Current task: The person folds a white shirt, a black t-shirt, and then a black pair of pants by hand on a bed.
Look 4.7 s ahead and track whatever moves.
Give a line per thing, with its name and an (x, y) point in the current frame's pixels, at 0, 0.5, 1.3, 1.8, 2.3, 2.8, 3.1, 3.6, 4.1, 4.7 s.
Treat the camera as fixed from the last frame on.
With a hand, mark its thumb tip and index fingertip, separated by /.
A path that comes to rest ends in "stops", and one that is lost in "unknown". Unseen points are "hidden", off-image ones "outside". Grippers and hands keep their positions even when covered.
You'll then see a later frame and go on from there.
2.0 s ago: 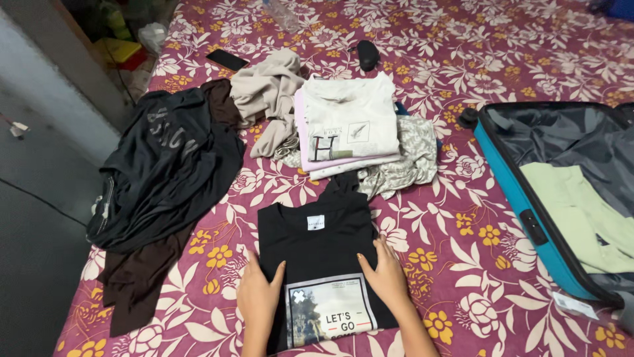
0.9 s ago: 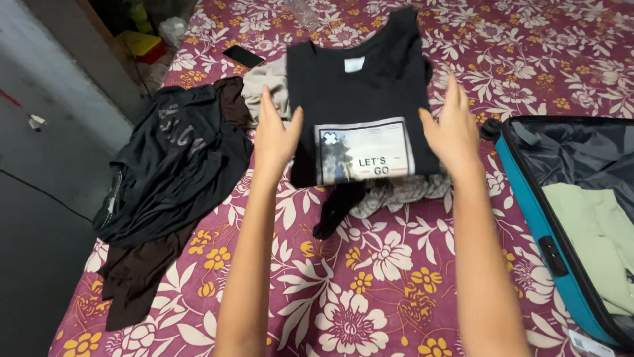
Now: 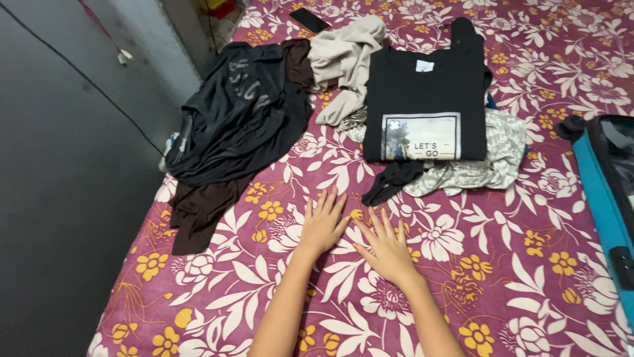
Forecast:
black t-shirt with grey lettering: (241, 114) (241, 114) (259, 144) (320, 191) (380, 224) (397, 222) (405, 215) (394, 218) (405, 209) (400, 224)
crumpled black pants: hidden hidden (223, 75) (262, 107) (287, 152) (309, 157) (273, 75) (278, 112) stops
left hand: (349, 219)/(344, 194) (276, 167)/(267, 149) (334, 213)/(337, 203) (384, 247)/(371, 229) (259, 227)/(263, 222) (305, 187)/(284, 164) (283, 77)/(243, 52) (327, 258)/(323, 239) (348, 242)/(350, 239) (392, 299)/(391, 292)
right hand: (357, 246)/(357, 218) (363, 240)/(363, 220) (383, 214)/(375, 205) (380, 230)/(388, 207) (498, 227)/(498, 224) (449, 220)/(451, 209) (458, 217)/(455, 210) (435, 276)/(436, 254) (487, 241)/(485, 232) (402, 257)/(405, 263)

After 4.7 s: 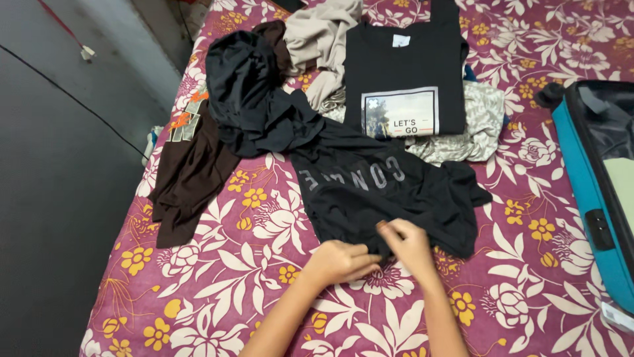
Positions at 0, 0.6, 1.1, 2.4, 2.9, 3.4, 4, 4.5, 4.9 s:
black t-shirt with grey lettering: (381, 196) (379, 193) (373, 199) (364, 187) (362, 187) (360, 187) (365, 198) (341, 197) (520, 221)
left hand: (375, 267)/(373, 260) (349, 224)/(345, 222) (297, 176)/(298, 178) (257, 206)/(259, 201) (254, 205)/(258, 201) (255, 204)/(259, 200) (314, 251)/(295, 218) (269, 234)/(263, 215) outside
right hand: (385, 228)/(388, 233) (445, 221)/(430, 216) (436, 215)/(428, 226) (436, 239)/(432, 210) (436, 235)/(426, 223) (407, 225)/(413, 218) (488, 225)/(488, 223) (461, 246)/(454, 225) (588, 212)/(582, 195)

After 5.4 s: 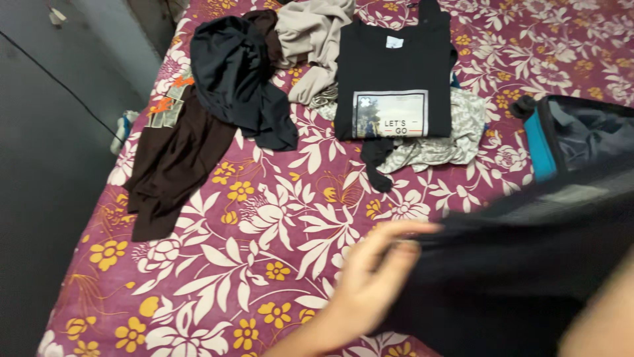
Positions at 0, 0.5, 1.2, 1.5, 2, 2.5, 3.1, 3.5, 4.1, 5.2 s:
black t-shirt with grey lettering: (515, 278) (350, 243) (349, 240) (348, 242) (358, 210) (342, 215) (335, 216) (338, 218) (329, 215) (354, 245)
left hand: (409, 250)/(426, 235) (203, 323)/(192, 305) (285, 145)/(269, 128) (271, 152)/(264, 137) (255, 102)/(246, 93) (379, 244)/(379, 237) (382, 271)/(383, 265) (363, 253)/(364, 253) (351, 251)/(357, 250) (272, 337)/(274, 331)
right hand: (553, 105)/(532, 94) (270, 123)/(258, 107) (439, 230)/(473, 215) (455, 216)/(470, 219) (506, 141)/(516, 142) (471, 228)/(479, 227) (483, 233)/(487, 234) (511, 240)/(523, 239) (453, 235)/(454, 235) (513, 286)/(519, 287)

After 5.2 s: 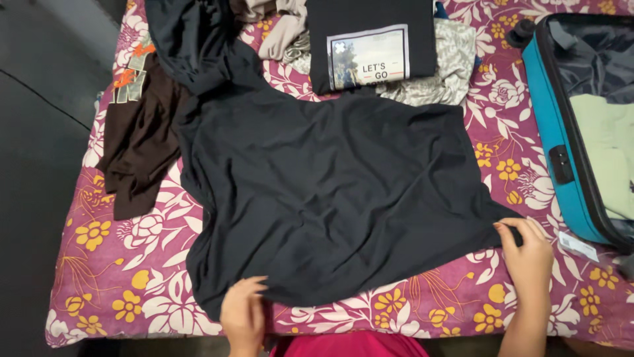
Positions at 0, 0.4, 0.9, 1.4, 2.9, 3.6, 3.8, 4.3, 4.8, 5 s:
black t-shirt with grey lettering: (332, 198) (336, 212) (345, 219) (351, 203) (339, 216) (353, 208) (351, 203) stops
left hand: (257, 292)/(259, 287) (197, 313)/(197, 305) (220, 205)/(227, 194) (237, 104)/(221, 105) (176, 147)/(177, 155) (277, 126)/(267, 128) (275, 122)/(263, 125) (225, 142)/(205, 126) (233, 146)/(211, 122) (228, 157)/(224, 135)
right hand: (497, 226)/(503, 226) (500, 304)/(490, 264) (496, 182)/(494, 183) (485, 126)/(482, 137) (496, 191)/(483, 184) (479, 138)/(487, 141) (507, 134)/(513, 137) (449, 157)/(457, 138) (410, 165)/(407, 152) (420, 154)/(419, 148)

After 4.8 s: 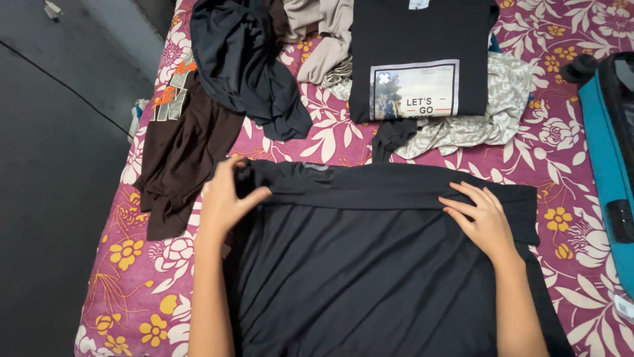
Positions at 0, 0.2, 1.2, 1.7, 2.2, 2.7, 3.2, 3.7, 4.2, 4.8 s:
black t-shirt with grey lettering: (376, 258) (376, 256) (376, 268) (387, 258) (395, 192) (373, 219) (373, 219) (377, 236) (366, 242) (378, 218)
left hand: (260, 185)/(240, 160) (254, 193)/(252, 171) (251, 193)/(251, 182) (265, 178)/(259, 157) (245, 76)/(250, 59) (287, 144)/(274, 107) (224, 295)/(174, 284) (195, 308)/(192, 313) (188, 329)/(189, 329) (185, 276)/(203, 262)
right hand: (446, 214)/(442, 198) (458, 203)/(457, 197) (443, 209)/(447, 203) (478, 211)/(490, 195) (547, 116)/(556, 114) (566, 179)/(573, 169) (512, 299)/(530, 295) (598, 335)/(596, 333) (539, 355)/(567, 347) (540, 311)/(543, 289)

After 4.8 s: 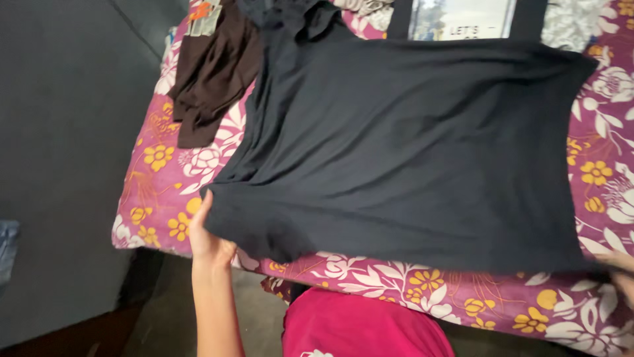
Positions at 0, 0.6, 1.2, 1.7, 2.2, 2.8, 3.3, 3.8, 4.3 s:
black t-shirt with grey lettering: (406, 154) (414, 137) (415, 127) (416, 132) (391, 162) (405, 169) (408, 165) stops
left hand: (210, 195)/(227, 185) (271, 169)/(263, 163) (230, 171)/(222, 172) (209, 182)/(191, 172) (190, 200)/(177, 186) (257, 149)/(253, 149) (315, 142)/(310, 154) (292, 151)/(289, 153) (289, 131)/(279, 127)
right hand: (563, 268)/(570, 248) (586, 204)/(607, 188) (569, 217)/(569, 238) (587, 229)/outside (534, 198)/(548, 188) (320, 151)/(327, 147) (335, 152)/(343, 150) (337, 150)/(345, 145) (323, 144)/(328, 131)

